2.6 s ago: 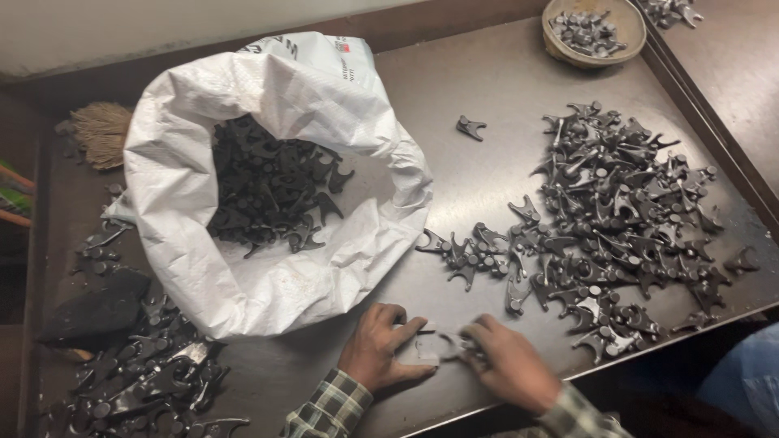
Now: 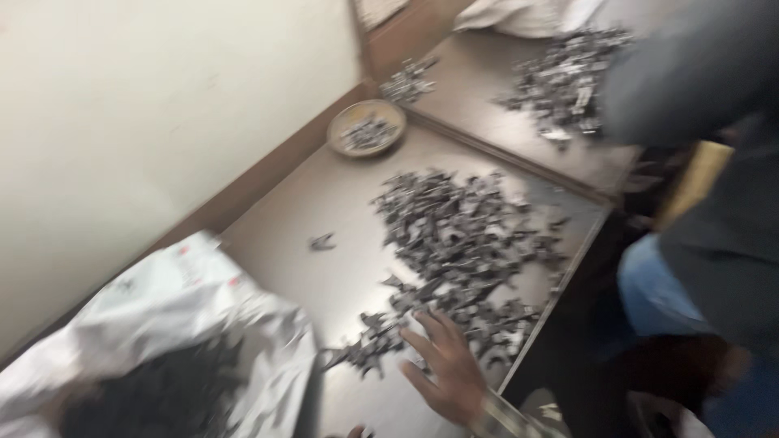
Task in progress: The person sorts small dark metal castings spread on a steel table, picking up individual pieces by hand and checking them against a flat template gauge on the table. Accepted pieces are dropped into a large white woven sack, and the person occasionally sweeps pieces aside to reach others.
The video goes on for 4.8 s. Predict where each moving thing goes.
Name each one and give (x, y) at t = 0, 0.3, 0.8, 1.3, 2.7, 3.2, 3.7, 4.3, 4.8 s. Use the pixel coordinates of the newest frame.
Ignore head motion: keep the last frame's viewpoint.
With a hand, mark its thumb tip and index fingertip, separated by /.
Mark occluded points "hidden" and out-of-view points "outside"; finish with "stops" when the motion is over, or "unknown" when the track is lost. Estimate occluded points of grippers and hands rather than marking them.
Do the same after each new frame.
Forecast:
forked metal casting: (341, 356) (341, 356) (341, 356) (409, 420) hidden hidden hidden hidden hidden
forked metal casting: hidden hidden hidden hidden (417, 413) outside hidden hidden hidden
forked metal casting: hidden hidden hidden hidden (421, 380) (421, 380) (433, 381) (441, 401) outside
left hand: outside/(360, 401) outside/(366, 418) outside/(365, 434) outside/(365, 435) outside/(369, 433) stops
right hand: (407, 368)/(408, 335) (324, 368)/(323, 346) (425, 399)/(411, 374) (424, 428)/(412, 405) (432, 428)/(416, 397) outside/(403, 425) (447, 396)/(446, 373) (440, 411)/(436, 387) outside/(404, 421)

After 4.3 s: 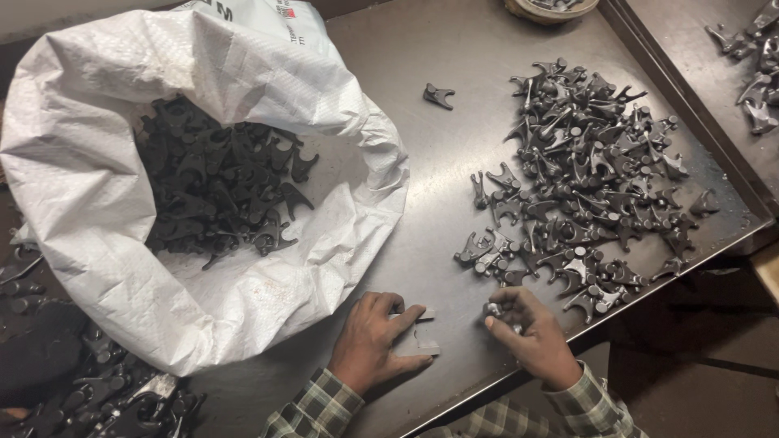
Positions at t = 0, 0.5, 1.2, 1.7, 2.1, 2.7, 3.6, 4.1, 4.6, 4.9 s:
forked metal casting: (502, 316) (441, 330) hidden hidden hidden hidden hidden hidden hidden hidden
forked metal casting: (514, 277) (514, 277) (518, 281) (484, 313) (440, 331) hidden hidden hidden hidden hidden
forked metal casting: hidden hidden hidden (494, 260) (494, 260) (492, 264) (446, 330) (475, 333) hidden hidden
right hand: (487, 323)/(491, 300) (456, 340)/(454, 315) (502, 296)/(514, 269) (498, 326)/(501, 304) (456, 343)/(456, 318) (490, 285)/(497, 265) (483, 350)/(454, 333) (495, 346)/(480, 333) (447, 227)/(460, 203) (455, 315)/(462, 304)

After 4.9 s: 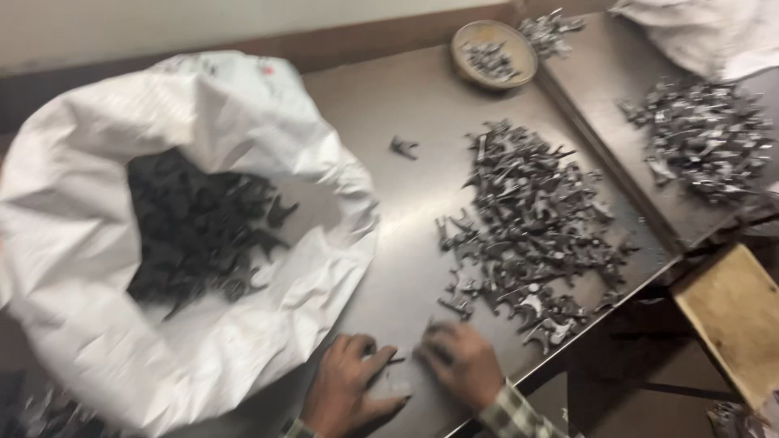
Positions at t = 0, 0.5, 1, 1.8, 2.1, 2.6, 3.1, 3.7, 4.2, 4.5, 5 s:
forked metal casting: (432, 341) (428, 369) hidden hidden hidden hidden hidden hidden hidden hidden hidden
forked metal casting: (458, 304) (458, 304) (458, 304) (413, 372) hidden hidden hidden hidden hidden hidden hidden
forked metal casting: (464, 285) (464, 285) (464, 285) (464, 285) (464, 285) (442, 332) (408, 370) hidden hidden hidden hidden
forked metal casting: hidden hidden hidden hidden hidden hidden hidden hidden hidden (417, 329) (426, 350)
right hand: (424, 356)/(431, 344) (436, 378)/(435, 351) (463, 339)/(460, 322) (422, 385)/(421, 359) (464, 353)/(459, 326) (453, 340)/(453, 318) (427, 380)/(423, 358) (414, 249)/(414, 205) (407, 289)/(404, 258) (424, 342)/(423, 312) (436, 363)/(438, 336)

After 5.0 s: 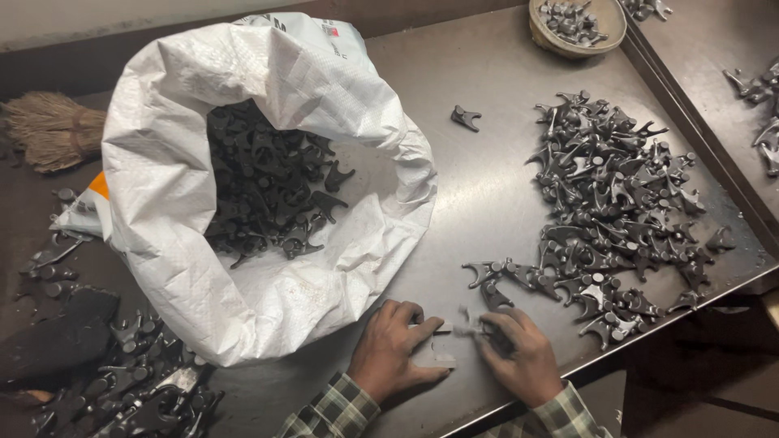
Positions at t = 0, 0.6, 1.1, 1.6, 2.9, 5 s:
forked metal casting: (493, 293) (493, 293) (513, 317) (469, 345) hidden hidden
forked metal casting: (481, 273) (481, 273) (481, 273) (481, 273) (472, 342) hidden
right hand: (481, 341)/(486, 315) (494, 345)/(485, 328) (520, 321)/(508, 301) (475, 357)/(476, 331) (481, 353)/(480, 331) (643, 144)/(636, 118)

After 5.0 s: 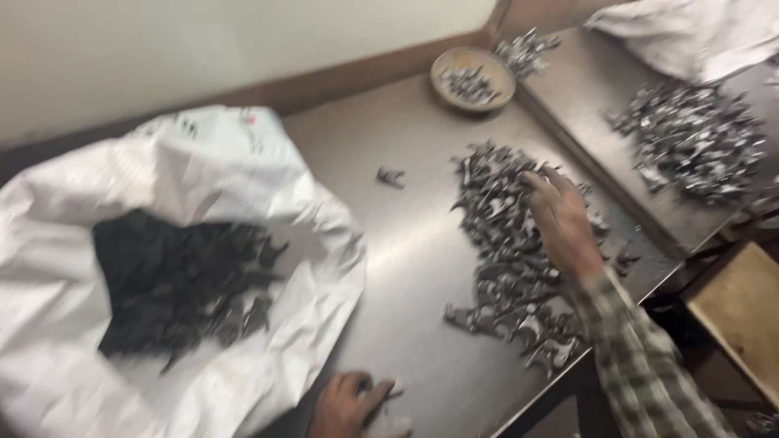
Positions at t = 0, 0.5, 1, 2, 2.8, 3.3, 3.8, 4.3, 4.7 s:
bunch of metal castings: (517, 195) (509, 182) (435, 237) (412, 246) stops
forked metal casting: hidden hidden hidden (451, 379) (418, 404) hidden hidden hidden hidden
forked metal casting: hidden hidden hidden hidden (494, 359) (493, 404) (452, 379) (449, 380) (411, 407)
right hand: (531, 190)/(524, 167) (484, 156)/(512, 150) (389, 256)/(411, 214) (461, 378)/(454, 361) (435, 413)/(431, 388) (498, 396)/(483, 383) (457, 397)/(460, 371) (448, 403)/(456, 370) (427, 419)/(420, 392)

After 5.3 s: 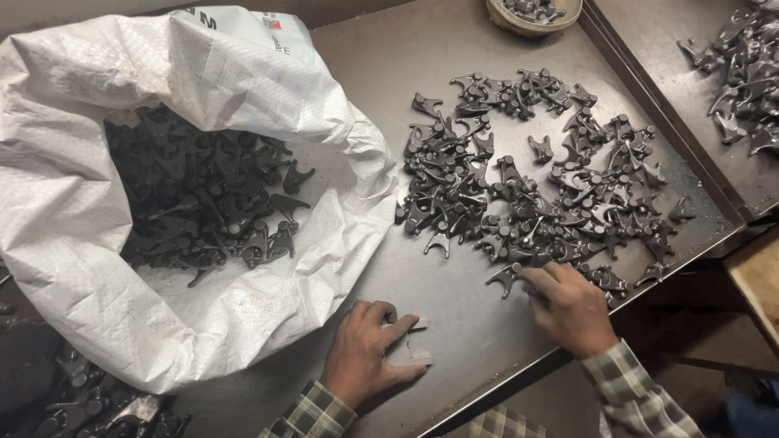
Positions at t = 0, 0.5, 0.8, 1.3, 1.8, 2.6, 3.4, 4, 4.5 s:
bunch of metal castings: (446, 180) (446, 180) (446, 180) (446, 180) (440, 177) (446, 256) stops
forked metal casting: (506, 279) (486, 321) (438, 340) hidden hidden hidden hidden hidden hidden
forked metal casting: hidden hidden hidden hidden hidden (444, 312) (449, 343) (428, 346) hidden
right hand: (524, 294)/(521, 272) (494, 331)/(491, 307) (457, 351)/(451, 330) (464, 306)/(473, 289) (404, 182)/(415, 147) (443, 327)/(449, 304) (458, 356)/(454, 330) (444, 357)/(439, 335) (486, 319)/(474, 299)

